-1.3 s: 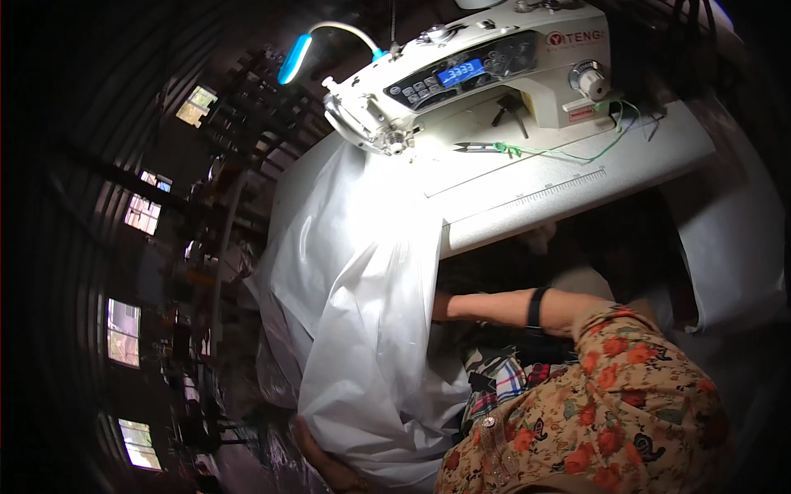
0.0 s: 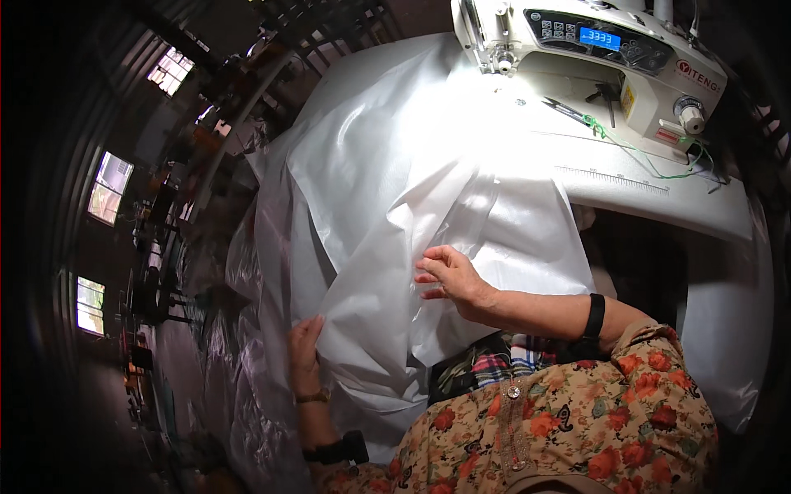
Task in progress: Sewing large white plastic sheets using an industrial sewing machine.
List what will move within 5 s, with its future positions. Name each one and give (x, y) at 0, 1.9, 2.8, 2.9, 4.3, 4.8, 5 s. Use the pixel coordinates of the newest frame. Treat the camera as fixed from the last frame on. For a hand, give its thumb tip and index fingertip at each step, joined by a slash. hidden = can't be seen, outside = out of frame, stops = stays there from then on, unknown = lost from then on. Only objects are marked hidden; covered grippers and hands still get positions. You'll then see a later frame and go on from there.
large white plastic sheet: (389, 222) (408, 219) (414, 204) (415, 201) (424, 217) stops
left hand: (316, 317)/(327, 321) (280, 280)/(285, 273) (372, 284)/(377, 270) (372, 278)/(377, 263) (448, 340)/(453, 332) (439, 319)/(439, 327) (423, 314)/(428, 318)
right hand: (421, 257)/(423, 256) (435, 309)/(438, 330) (496, 230)/(489, 232) (494, 225)/(483, 227) (456, 376)/(459, 360) (458, 390)/(451, 377) (478, 312)/(478, 298)

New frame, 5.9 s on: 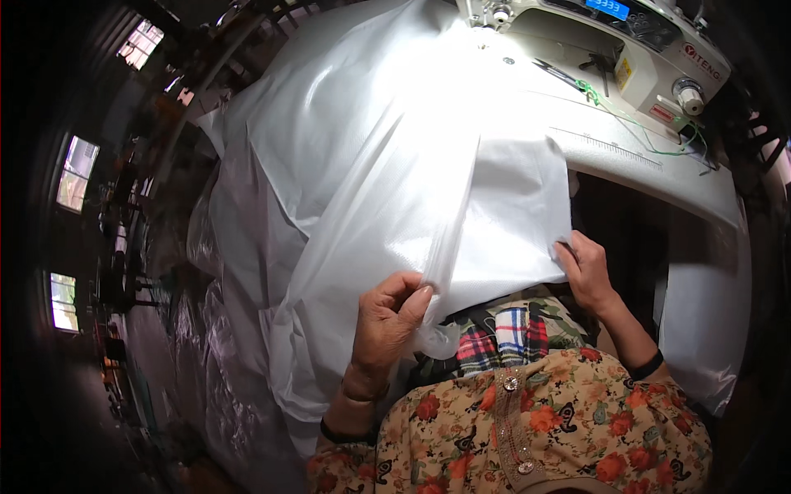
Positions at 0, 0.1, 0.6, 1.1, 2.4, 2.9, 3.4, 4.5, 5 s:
large white plastic sheet: (377, 179) (372, 194) (361, 187) (365, 185) (339, 196) (346, 197) (344, 191) (343, 176) (353, 147)
left hand: (427, 290)/(436, 287) (432, 288)/(440, 287) (450, 297)/(452, 293) (426, 292)/(430, 293) (419, 290)/(420, 283) (429, 290)/(419, 263) (421, 279)/(418, 267) (412, 281)/(418, 259) (415, 282)/(424, 269)
right hand: (558, 248)/(562, 242) (537, 272)/(545, 271) (455, 356)/(475, 340) (439, 363)/(438, 351) (435, 233)/(443, 223) (438, 248)/(441, 232) (442, 259)/(440, 250) (457, 183)/(463, 150) (459, 119)/(464, 87)

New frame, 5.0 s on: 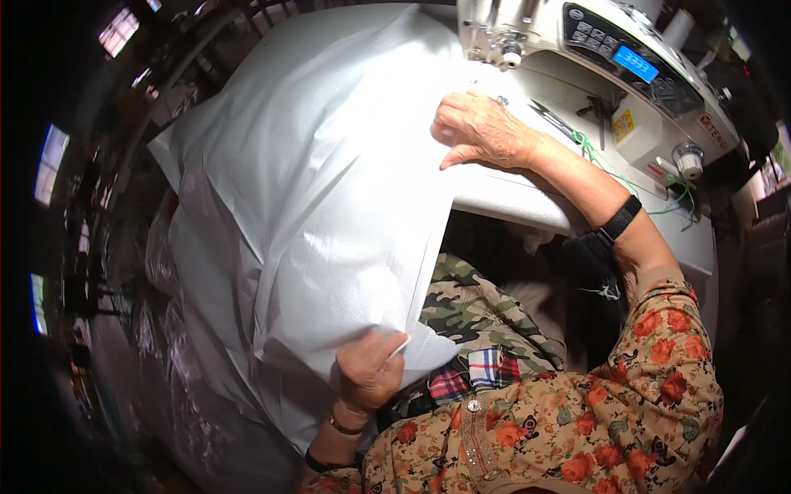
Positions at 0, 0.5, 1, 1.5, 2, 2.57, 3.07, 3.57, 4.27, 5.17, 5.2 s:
large white plastic sheet: (324, 198) (336, 166) (318, 152) (305, 146) (302, 157) (318, 135) (303, 146) (289, 160) (295, 159) (320, 190) (317, 190)
left hand: (391, 347)/(401, 335) (408, 327)/(413, 327) (433, 239)/(423, 251) (456, 160)/(447, 165) (454, 144)/(456, 145) (445, 142)/(448, 140) (448, 140)/(449, 136) (457, 140)/(460, 134) (453, 133)/(455, 127) (398, 297)/(385, 289) (394, 297)/(385, 290)
right hand: (446, 170)/(454, 130) (454, 151)/(474, 131) (457, 154)/(470, 118) (469, 135)/(468, 113) (477, 127)/(469, 111) (468, 130)/(463, 117) (532, 158)/(516, 130) (582, 114)/(578, 102) (497, 170)/(503, 155) (448, 247)/(453, 225) (447, 240)/(448, 224)

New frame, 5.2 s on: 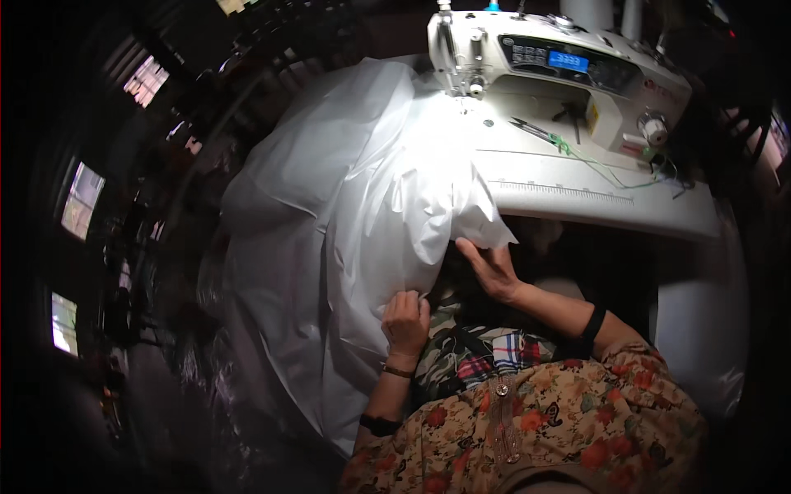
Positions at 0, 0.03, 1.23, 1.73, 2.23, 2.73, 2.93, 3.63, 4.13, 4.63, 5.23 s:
large white plastic sheet: (352, 216) (350, 216) (364, 209) (360, 216) (357, 210) (366, 218) (365, 222) (363, 218) (359, 224) (351, 232) (354, 233)
left hand: (423, 306)/(412, 298) (420, 306)/(412, 299) (353, 325)/(346, 327) (417, 316)/(416, 314) (376, 274)/(381, 278) (424, 298)/(422, 305) (427, 304)/(431, 311) (428, 302)/(429, 307) (450, 302)/(455, 272) (453, 302)/(456, 269) (453, 259)/(456, 263)
right hand: (458, 252)/(461, 235) (457, 247)/(458, 236) (416, 341)/(417, 350) (414, 360)/(417, 351) (443, 235)/(444, 231) (429, 339)/(441, 330) (424, 351)/(439, 341) (457, 341)/(473, 326) (496, 260)/(495, 251) (468, 266)/(466, 259) (462, 276)/(461, 268)

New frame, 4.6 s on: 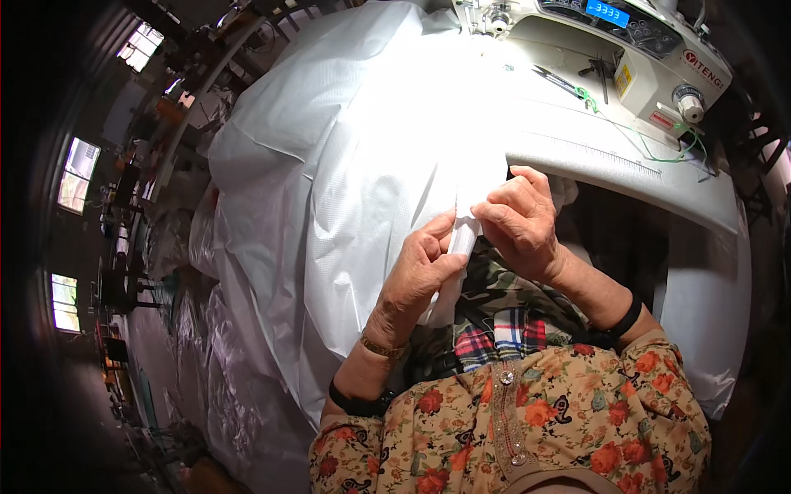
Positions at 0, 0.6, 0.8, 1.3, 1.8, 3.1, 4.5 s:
large white plastic sheet: (346, 173) (350, 174) (354, 168) (351, 138) (339, 174) (346, 175) (363, 139)
left hand: (463, 260)/(468, 221) (466, 209)/(468, 215) (437, 188)/(431, 206) (447, 218)/(438, 220) (449, 224)/(448, 234) (436, 226)/(441, 204) (466, 240)/(471, 227)
right hand: (483, 218)/(482, 210) (474, 230)/(474, 220) (478, 211)/(479, 185) (381, 226)/(375, 217) (475, 218)/(465, 208) (456, 183)/(460, 175) (475, 104)/(486, 78)

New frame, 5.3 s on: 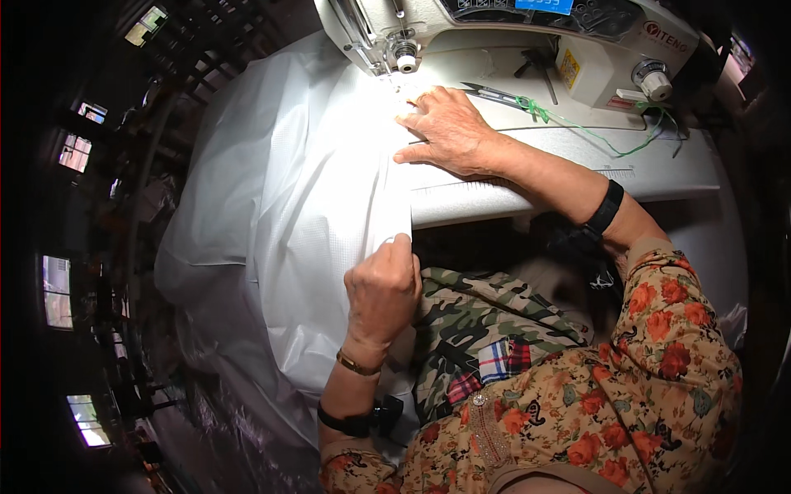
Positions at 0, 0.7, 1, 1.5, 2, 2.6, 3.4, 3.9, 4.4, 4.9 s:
large white plastic sheet: (290, 222) (268, 241) (264, 241) (265, 235) (263, 234) (262, 237) (246, 251) (254, 230) (257, 228) (259, 238)
left hand: (408, 250)/(402, 262) (396, 155)/(395, 164) (390, 137)/(392, 143) (393, 175)/(393, 164) (387, 155)/(386, 157) (389, 144)/(386, 149) (398, 146)/(396, 149) (393, 146)/(391, 151) (392, 146)/(390, 145) (397, 145)/(397, 151)
right hand: (396, 162)/(401, 121) (414, 135)/(410, 131) (412, 129)/(401, 126) (408, 130)/(400, 128) (411, 132)/(403, 130) (414, 131)/(407, 128) (376, 238)/(330, 234) (672, 306)/(674, 285) (604, 332)/(596, 323) (590, 323)/(576, 317)

